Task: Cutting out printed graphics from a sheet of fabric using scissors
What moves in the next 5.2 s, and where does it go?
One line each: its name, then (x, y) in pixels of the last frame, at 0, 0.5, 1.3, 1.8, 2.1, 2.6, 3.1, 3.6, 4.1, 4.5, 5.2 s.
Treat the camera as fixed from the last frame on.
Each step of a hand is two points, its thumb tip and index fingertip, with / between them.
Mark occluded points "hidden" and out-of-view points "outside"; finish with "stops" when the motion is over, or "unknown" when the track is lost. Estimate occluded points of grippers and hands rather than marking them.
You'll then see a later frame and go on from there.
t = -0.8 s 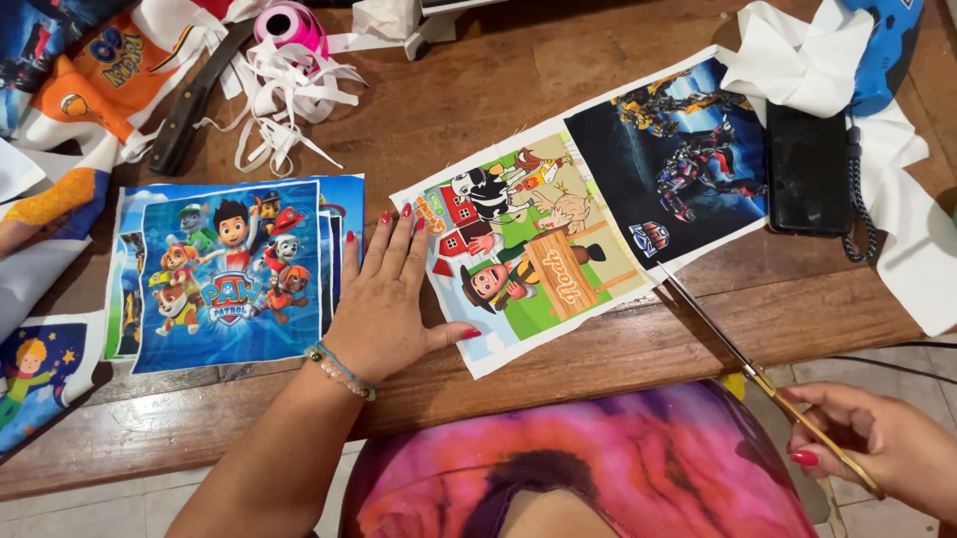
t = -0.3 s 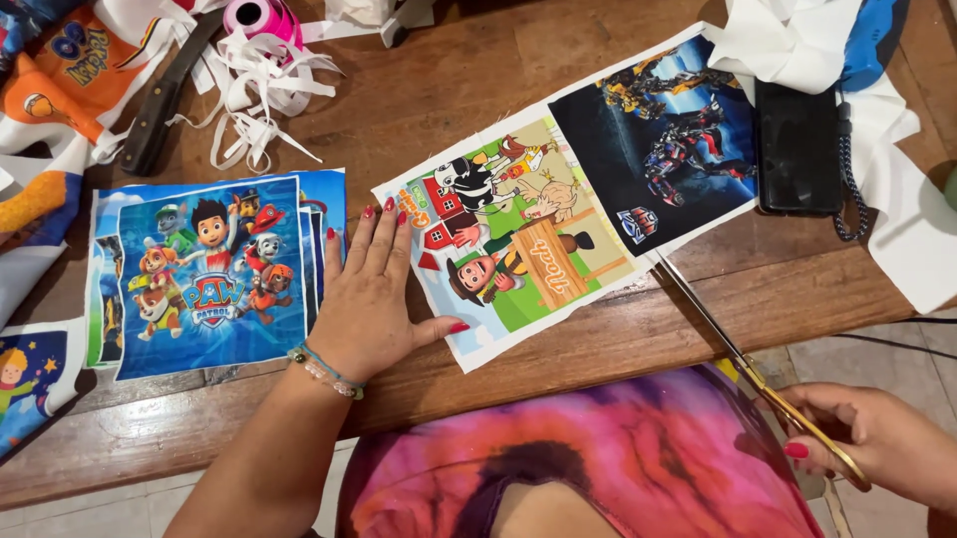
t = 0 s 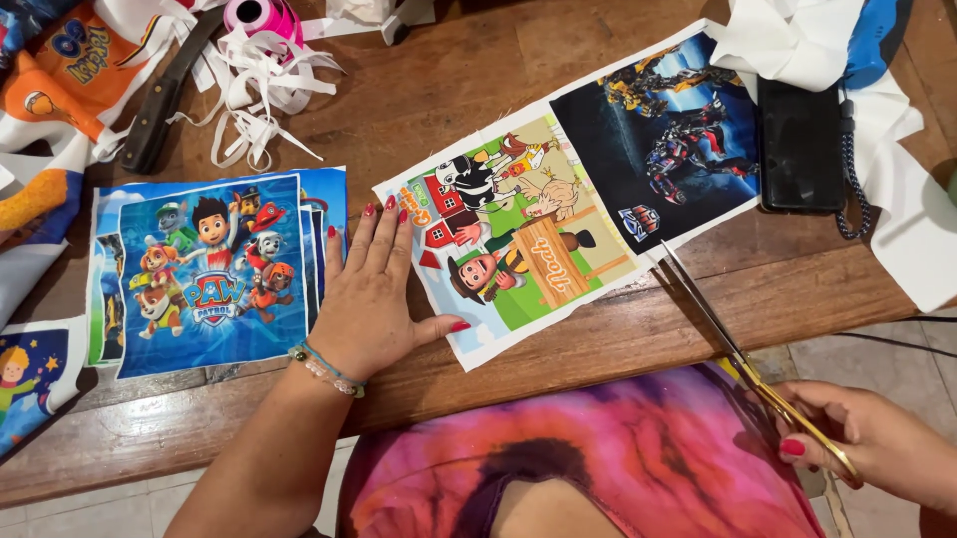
gold-handled scissors: (751, 372) (753, 371) (752, 362) (753, 365) (755, 359) (754, 354) (755, 370) (746, 377) (732, 373) (715, 356) (703, 340)
left hand: (465, 325)/(406, 221) (465, 325)/(407, 220) (467, 322)/(409, 216) (479, 334)/(453, 250) outside (757, 428)/(855, 438) (667, 537)/(654, 522) (480, 322)/(418, 218) stops
right hand: (776, 447)/(749, 395) (790, 450)/(769, 395) (788, 434)/(763, 389) (774, 428)/(759, 392) (777, 423)/(757, 385) (777, 410)/(752, 376) (777, 435)/(758, 405) (774, 449)/(751, 410) (768, 458)/(741, 416) (733, 420)/(720, 398) (724, 401)/(707, 388)

